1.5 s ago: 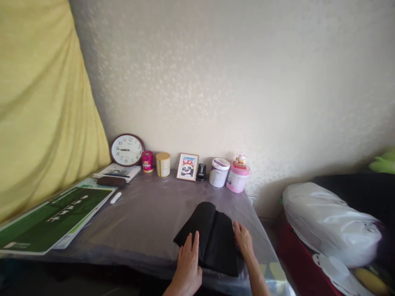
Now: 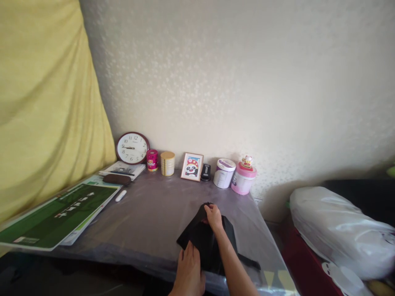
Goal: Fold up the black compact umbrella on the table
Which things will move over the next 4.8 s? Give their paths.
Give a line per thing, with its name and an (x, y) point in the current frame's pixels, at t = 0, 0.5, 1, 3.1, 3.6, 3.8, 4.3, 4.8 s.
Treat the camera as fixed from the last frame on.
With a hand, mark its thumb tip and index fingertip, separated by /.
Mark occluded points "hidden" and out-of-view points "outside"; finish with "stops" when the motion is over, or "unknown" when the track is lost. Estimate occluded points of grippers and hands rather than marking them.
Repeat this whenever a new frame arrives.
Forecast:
black compact umbrella: (207, 234) (207, 234) (206, 232) (213, 233) (216, 237) stops
left hand: (199, 274)/(196, 244) (203, 273)/(208, 239) (195, 261)/(205, 237) (199, 271)/(198, 231) (197, 273)/(195, 234) (197, 274)/(195, 234) (199, 276)/(199, 236) (198, 276)/(196, 245)
right hand: (206, 205)/(205, 204) (200, 211)/(198, 211) (204, 219)/(198, 218) unknown

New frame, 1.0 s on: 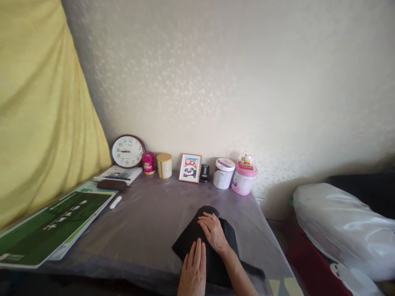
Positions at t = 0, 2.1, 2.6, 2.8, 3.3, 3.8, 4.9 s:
black compact umbrella: (206, 238) (213, 240) (216, 244) stops
left hand: (195, 271)/(205, 244) (198, 283)/(196, 238) (197, 286)/(194, 241) (196, 286)/(194, 241) (199, 288)/(198, 243) (197, 288)/(195, 253) (194, 276)/(204, 245)

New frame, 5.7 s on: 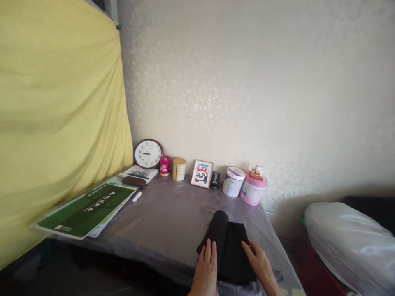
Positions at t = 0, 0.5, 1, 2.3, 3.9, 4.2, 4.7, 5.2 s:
left hand: (210, 292)/(214, 244) (208, 292)/(214, 245) (211, 290)/(212, 247) (210, 289)/(217, 249) (212, 288)/(215, 244) (210, 288)/(214, 243) (209, 289)/(213, 243) (214, 287)/(213, 253)
right hand: (244, 242)/(244, 243) (242, 246)/(242, 245) (216, 224)/(215, 225) (210, 233)/(204, 234) (241, 242)/(242, 242) (241, 244)/(240, 243) (232, 228)/(229, 228) (212, 220)/(213, 219)

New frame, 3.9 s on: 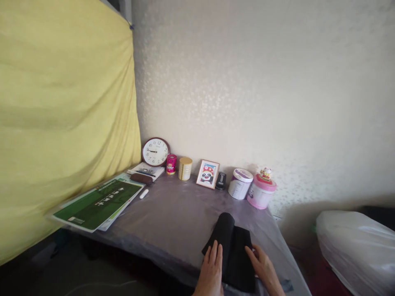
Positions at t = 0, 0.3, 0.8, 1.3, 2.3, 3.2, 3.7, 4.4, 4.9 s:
left hand: (217, 291)/(220, 247) (215, 291)/(220, 246) (214, 293)/(219, 246) (219, 291)/(218, 255) (215, 284)/(214, 251) (214, 276)/(217, 246) (214, 281)/(216, 247) (214, 285)/(216, 244) (210, 282)/(212, 242)
right hand: (248, 247)/(248, 247) (247, 248)/(246, 248) (240, 232)/(236, 232) (218, 223)/(219, 221) (214, 226)/(212, 226) (216, 229)/(211, 231) (232, 215)/(228, 213) (243, 245)/(243, 244) (231, 227)/(230, 222)

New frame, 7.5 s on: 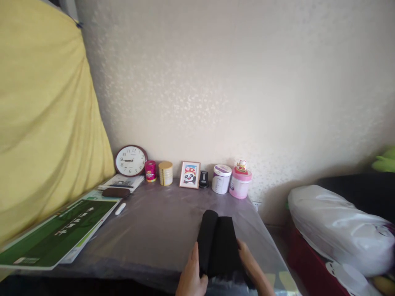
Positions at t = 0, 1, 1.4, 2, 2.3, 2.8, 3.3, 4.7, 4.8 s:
left hand: (198, 280)/(196, 243) (200, 281)/(198, 242) (202, 281)/(198, 243) (197, 279)/(200, 251) (196, 280)/(206, 252) (198, 280)/(209, 249) (200, 281)/(207, 244) (197, 281)/(199, 244) (197, 283)/(199, 245)
right hand: (229, 244)/(226, 240) (222, 228)/(221, 226) (204, 224)/(206, 219) (200, 226)/(198, 231) (200, 226)/(198, 231) (200, 226)/(199, 231) (201, 226)/(199, 231) (198, 228)/(195, 233) (199, 224)/(196, 229)

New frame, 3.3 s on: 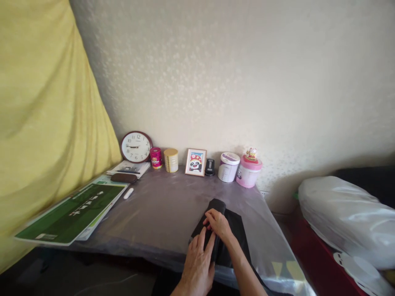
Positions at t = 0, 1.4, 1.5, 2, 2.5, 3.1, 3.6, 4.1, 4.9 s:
left hand: (206, 266)/(214, 232) (204, 264)/(206, 231) (203, 266)/(205, 231) (204, 266)/(205, 227) (206, 265)/(205, 226) (204, 263)/(205, 227) (205, 265)/(205, 231) (203, 263)/(199, 231) (211, 260)/(207, 230)
right hand: (207, 214)/(205, 219) (205, 216)/(202, 220) (206, 212)/(202, 216) (234, 205)/(232, 204) (237, 223)/(238, 223) (237, 223)/(236, 222) (213, 208)/(213, 206) (207, 210)/(207, 208) (205, 215)/(202, 216)

